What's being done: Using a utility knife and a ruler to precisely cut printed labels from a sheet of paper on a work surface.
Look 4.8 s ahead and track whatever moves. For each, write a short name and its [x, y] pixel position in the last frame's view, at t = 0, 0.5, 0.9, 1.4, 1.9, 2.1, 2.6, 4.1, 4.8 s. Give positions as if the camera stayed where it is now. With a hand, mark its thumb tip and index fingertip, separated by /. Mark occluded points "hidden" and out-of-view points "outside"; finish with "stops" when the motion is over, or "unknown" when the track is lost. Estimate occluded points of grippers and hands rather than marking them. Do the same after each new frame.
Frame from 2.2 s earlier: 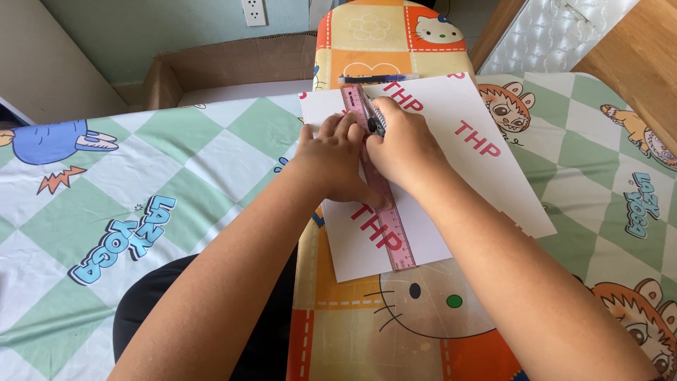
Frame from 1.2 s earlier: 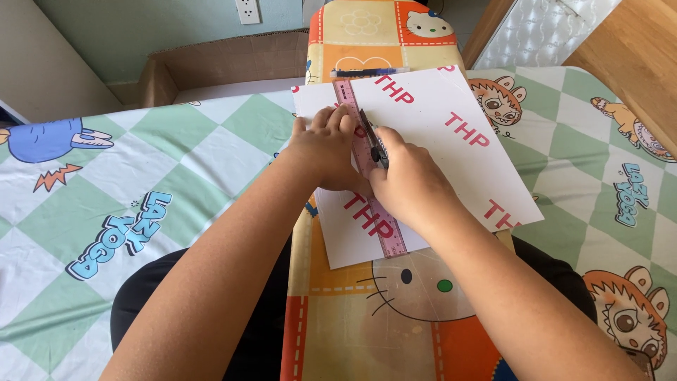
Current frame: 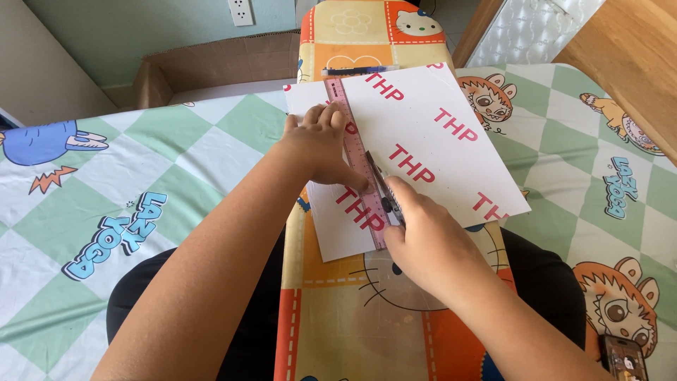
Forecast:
metal utility knife with black knob and teal end: [388, 199] [396, 221] [403, 238] [413, 267] [421, 288] [426, 297] [430, 307] [379, 110] [377, 114]
left hand: [357, 186]/[343, 123] [371, 194]/[343, 115] [370, 193]/[343, 112] [371, 195]/[343, 113] [373, 194]/[344, 114] [373, 193]/[343, 115] [372, 192]/[343, 113] [363, 183]/[342, 123] [366, 183]/[343, 122]
right hand: [399, 228]/[393, 183] [409, 255]/[398, 201] [417, 274]/[404, 216] [427, 307]/[412, 241] [436, 333]/[421, 264] [442, 344]/[425, 271] [449, 356]/[428, 278] [383, 99]/[371, 98] [372, 109]/[392, 112]

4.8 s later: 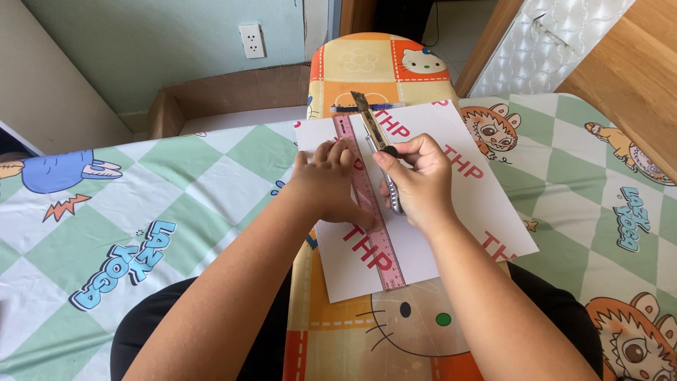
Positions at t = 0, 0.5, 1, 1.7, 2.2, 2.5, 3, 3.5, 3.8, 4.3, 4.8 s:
metal utility knife with black knob and teal end: [383, 157] [390, 147] [376, 147] [370, 161] [363, 167] [367, 164] [362, 166] [367, 165] [362, 165] [365, 168] [367, 171]
left hand: [373, 222]/[350, 160] [379, 163]/[351, 130] [371, 178]/[376, 137] [349, 179]/[374, 157] [331, 174]/[372, 158] [343, 174]/[373, 158] [333, 174]/[366, 159] [338, 175]/[370, 156] [334, 178]/[366, 159] [341, 175]/[367, 157] [339, 171]/[365, 153]
right hand: [378, 152]/[398, 154] [391, 139]/[402, 141] [368, 151]/[391, 183] [370, 167]/[387, 182] [369, 178]/[385, 170] [366, 175]/[378, 176] [381, 166]/[392, 187] [371, 171]/[380, 171] [370, 175]/[385, 180] [367, 175]/[381, 185] [369, 187]/[384, 165]

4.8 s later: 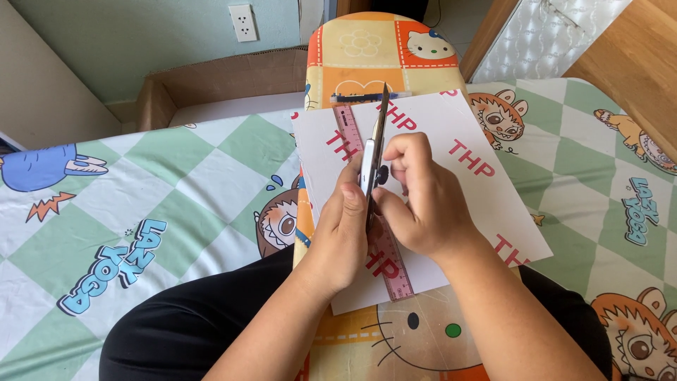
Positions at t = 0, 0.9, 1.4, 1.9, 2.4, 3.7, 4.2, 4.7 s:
metal utility knife with black knob and teal end: [372, 171] [384, 164] [391, 162] [387, 165] [384, 172] [370, 184] stops
left hand: [342, 175]/[370, 150] [354, 184]/[380, 161] [359, 186]/[383, 165] [358, 188]/[381, 159] [367, 183]/[382, 164] [364, 186]/[376, 187] [362, 184]/[371, 183] [350, 178]/[375, 169]
right hand: [374, 187]/[390, 163] [394, 162]/[405, 145] [404, 155]/[414, 139] [398, 157]/[407, 141] [390, 164]/[397, 148] [378, 171]/[386, 175] [381, 161]/[384, 198] [385, 184]/[395, 189]

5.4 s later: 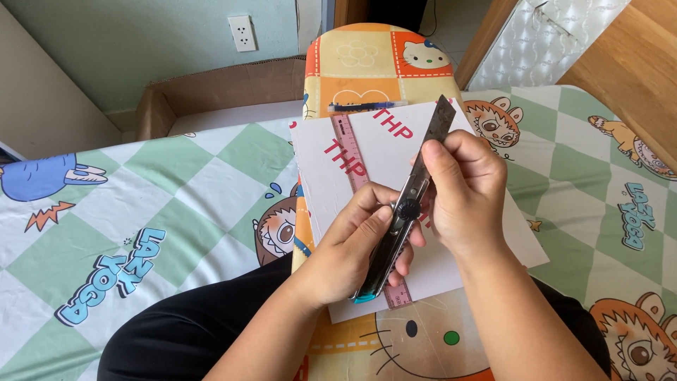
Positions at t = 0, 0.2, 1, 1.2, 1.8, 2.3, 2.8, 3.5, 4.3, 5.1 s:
metal utility knife with black knob and teal end: [405, 214] [404, 213] [375, 194] [368, 191] [393, 209] [377, 197] [368, 196] [367, 196] [365, 186] [378, 188]
left hand: [386, 213]/[410, 207] [384, 212]/[407, 207] [359, 192]/[379, 189] [354, 193]/[373, 188] [377, 202]/[399, 203] [365, 196]/[383, 191] [365, 202]/[375, 152] [365, 206]/[371, 153] [360, 228]/[370, 150] [372, 214]/[372, 151]
right hand: [437, 142]/[428, 168] [436, 142]/[426, 168] [398, 175]/[399, 144] [371, 190]/[379, 162] [411, 144]/[404, 157] [406, 178]/[412, 144] [373, 204]/[381, 164] [373, 191]/[373, 171] [355, 197]/[377, 167] [386, 195]/[394, 185]

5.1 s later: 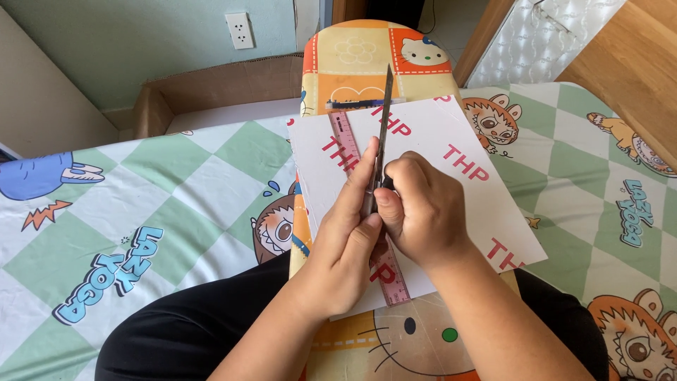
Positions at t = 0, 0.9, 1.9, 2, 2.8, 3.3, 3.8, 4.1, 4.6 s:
metal utility knife with black knob and teal end: [378, 185] [390, 183] [367, 180] [369, 180] [419, 119] [423, 127] [415, 138] [418, 140] [382, 148]
left hand: [371, 212]/[371, 148] [382, 219]/[383, 156] [370, 203]/[368, 155] [364, 203]/[369, 159] [370, 172]/[358, 124] [369, 230]/[350, 157] [369, 237]/[347, 162] [368, 232]/[349, 160] [368, 233]/[348, 155]
right hand: [385, 191]/[393, 182] [408, 169]/[401, 195] [377, 163]/[382, 199] [384, 164]/[387, 199] [408, 161]/[413, 145] [420, 146]/[422, 142] [414, 150]/[416, 152] [414, 150]/[420, 153] [399, 186]/[390, 145]

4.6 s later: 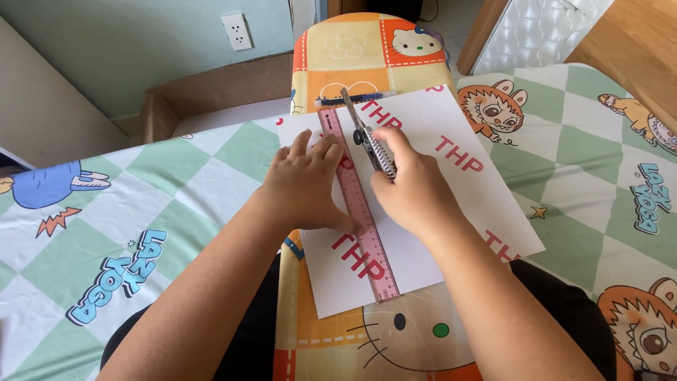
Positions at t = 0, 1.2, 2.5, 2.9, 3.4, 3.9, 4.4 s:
metal utility knife with black knob and teal end: [369, 143] [358, 159] [363, 184] [363, 197] [370, 214] [374, 214] [379, 230]
right hand: [387, 181]/[378, 139] [369, 187]/[360, 154] [376, 210]/[372, 176] [379, 229]/[374, 191] [387, 246]/[381, 207] [393, 252]/[385, 212] [398, 270]/[392, 232]

